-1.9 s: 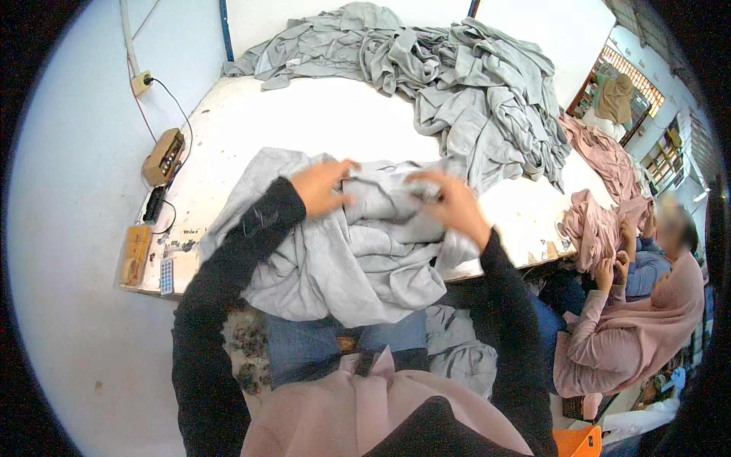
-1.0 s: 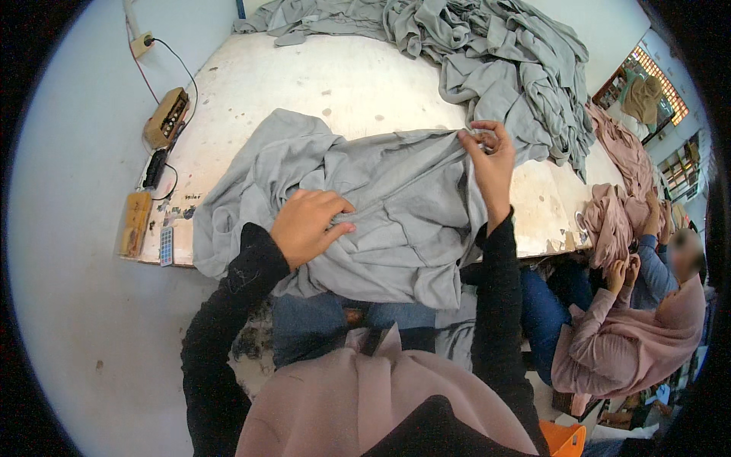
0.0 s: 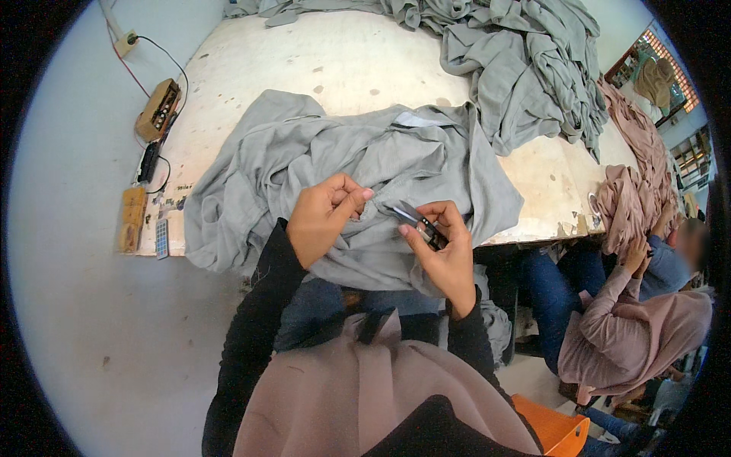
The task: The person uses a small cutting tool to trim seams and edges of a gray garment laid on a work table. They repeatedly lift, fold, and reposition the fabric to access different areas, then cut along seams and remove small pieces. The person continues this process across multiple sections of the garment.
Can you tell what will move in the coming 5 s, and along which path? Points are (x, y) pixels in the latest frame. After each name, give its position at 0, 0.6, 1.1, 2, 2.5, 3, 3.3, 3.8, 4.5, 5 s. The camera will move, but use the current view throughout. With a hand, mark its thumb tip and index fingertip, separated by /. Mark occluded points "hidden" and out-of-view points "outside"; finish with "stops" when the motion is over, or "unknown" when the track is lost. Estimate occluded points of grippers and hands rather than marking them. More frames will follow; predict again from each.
gray button-up shirt: (352, 171) (347, 166) (348, 167) (348, 171) (339, 192) (339, 197) (350, 194) (383, 185) (373, 185) (356, 191)
black thread snips: (419, 224) (401, 221) (394, 219) (404, 224) (391, 212) (444, 214) (469, 224) (640, 128) (438, 221) (454, 224)
left hand: (369, 193)/(361, 202) (362, 187)/(353, 191) (357, 182)/(355, 190) (358, 198)/(350, 197) (205, 287)/(196, 277) (330, 250)/(319, 195) (322, 267)/(315, 214) (257, 218)/(229, 161) (238, 119)/(238, 107) (303, 210)/(294, 183)
right hand: (404, 228)/(417, 213) (387, 224)/(403, 215) (383, 221)/(395, 212) (392, 224)/(405, 215) (377, 225)/(376, 193) (447, 219)/(440, 200) (465, 226)/(464, 212) (625, 128)/(632, 122) (440, 230)/(431, 211) (440, 233)/(444, 216)

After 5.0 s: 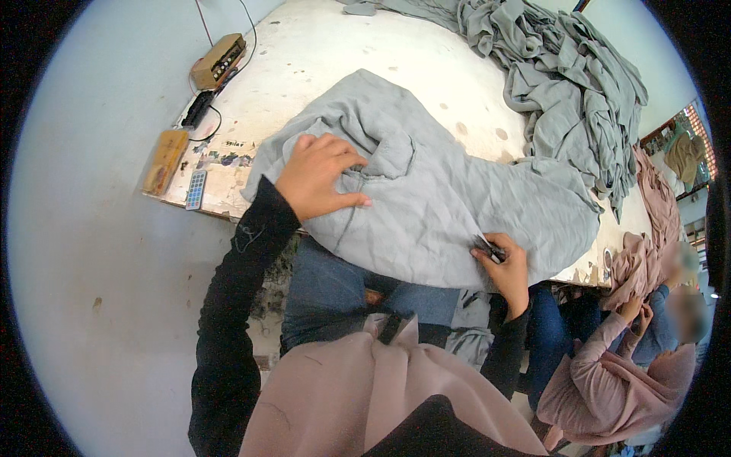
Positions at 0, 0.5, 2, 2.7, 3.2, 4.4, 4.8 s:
gray button-up shirt: (417, 194) (408, 184) (406, 166) (412, 180) (410, 178) (406, 195) (406, 194)
black thread snips: (490, 248) (432, 221) (399, 183) (421, 216) (410, 213) hidden (437, 268)
left hand: (363, 200)/(359, 170) (358, 167)/(348, 169) (360, 218)/(352, 184) (377, 216)/(369, 189) (374, 210)/(369, 180) (339, 164)/(348, 169) (358, 286)/(358, 269)
right hand: (476, 253)/(482, 238) (414, 223)/(424, 213) (381, 188)/(381, 192) (393, 213)/(397, 194) (386, 210)/(396, 199) (359, 277)/(357, 268) (418, 255)/(420, 241)

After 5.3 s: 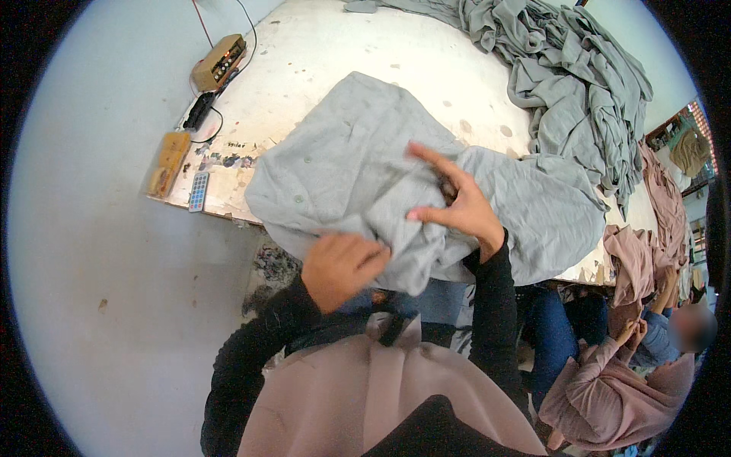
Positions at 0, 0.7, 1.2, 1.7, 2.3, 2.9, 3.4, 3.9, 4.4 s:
gray button-up shirt: (411, 183) (433, 199) (436, 200) (435, 199) (436, 198) (433, 199) (437, 201) (491, 166) (477, 140)
black thread snips: (449, 191) (486, 244) (475, 240) (470, 257) (454, 258) (467, 281) (456, 254) (652, 88) (629, 199)
left hand: (368, 265)/(376, 253) (396, 246)/(394, 232) (405, 241)/(404, 237) (409, 241)/(411, 239) (414, 249)/(412, 242) (385, 258)/(392, 254) (396, 258)/(408, 246) (313, 115)/(331, 84) (271, 118)/(305, 93)
right hand: (418, 206)/(415, 166) (456, 237)/(469, 212) (449, 228)/(452, 206) (444, 245)/(457, 231) (433, 249)/(446, 249) (433, 280)/(451, 263) (447, 263)/(451, 241) (641, 92)/(646, 77) (615, 191)/(620, 188)

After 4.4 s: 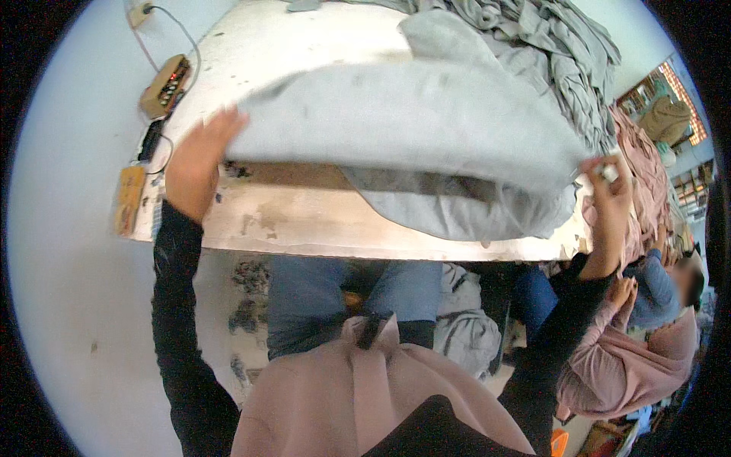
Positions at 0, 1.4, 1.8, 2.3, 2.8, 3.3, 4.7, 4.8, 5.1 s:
gray button-up shirt: (423, 131) (414, 178) (403, 175) (396, 175) (386, 178) (373, 177) (387, 183) (386, 183) (388, 192)
black thread snips: (605, 171) (506, 207) (464, 209) (447, 206) (389, 204) (342, 204) (325, 213) (326, 217) (366, 264)
left hand: (210, 142)/(238, 111) (262, 247)/(268, 226) (267, 248)/(271, 228) (273, 247)/(274, 229) (275, 246)/(277, 227) (282, 245)/(280, 228) (306, 269)/(309, 236) (306, 269)/(309, 236) (305, 267)/(306, 229)
right hand: (588, 165)/(595, 161) (501, 202)/(507, 206) (459, 210)/(469, 208) (442, 211)/(451, 205) (384, 207)/(398, 204) (341, 211)/(352, 204) (334, 230)/(336, 215) (331, 234)/(333, 217) (374, 268)/(361, 245)

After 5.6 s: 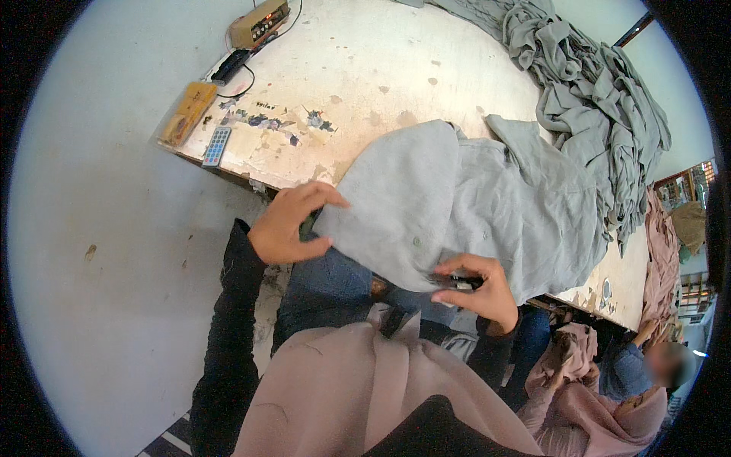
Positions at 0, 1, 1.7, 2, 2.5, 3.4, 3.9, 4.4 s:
gray button-up shirt: (471, 208) (483, 213) (465, 220) (466, 187) (482, 201) (481, 205) (478, 208) (460, 193)
black thread snips: (457, 281) (412, 212) (561, 314) (630, 197) (427, 228) (409, 228) (428, 236) (496, 249)
left hand: (327, 238)/(339, 209) (379, 205)/(370, 174) (331, 198)/(343, 191) (320, 152)/(339, 150) (366, 198)/(371, 189) (382, 229)/(388, 215) (343, 188)/(348, 178) (302, 161)/(285, 142)
right hand: (434, 299)/(441, 272) (404, 212)/(415, 206) (556, 299)/(565, 287) (623, 187)/(634, 180) (412, 228)/(422, 215) (396, 224)/(408, 222) (408, 232)/(430, 223) (479, 241)/(500, 232)

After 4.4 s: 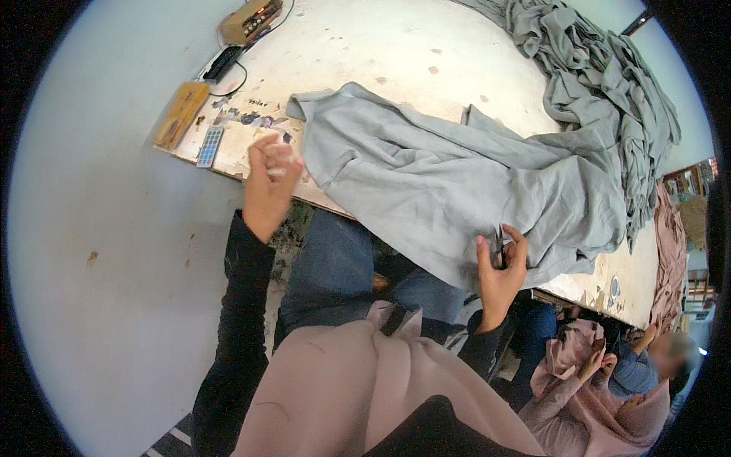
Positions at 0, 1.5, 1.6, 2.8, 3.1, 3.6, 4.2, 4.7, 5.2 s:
gray button-up shirt: (463, 189) (431, 190) (433, 190) (457, 194) (455, 198) (447, 192) (442, 190) (448, 189) (456, 191)
black thread snips: (500, 248) (371, 236) (370, 237) (374, 253) (373, 253) (367, 253) (439, 224) (431, 228) (372, 206)
left hand: (296, 158)/(278, 140) (355, 258)/(356, 198) (353, 257)/(357, 199) (358, 262)/(362, 197) (355, 262)/(356, 196) (356, 261)/(349, 195) (344, 221)/(340, 198) (344, 182)/(344, 184) (342, 187)/(343, 184)
right hand: (483, 238)/(506, 230) (354, 236)/(371, 232) (354, 236)/(370, 233) (363, 254)/(374, 246) (362, 257)/(376, 251) (356, 254)/(368, 248) (420, 221)/(441, 214) (409, 217)/(427, 208) (365, 209)/(380, 207)

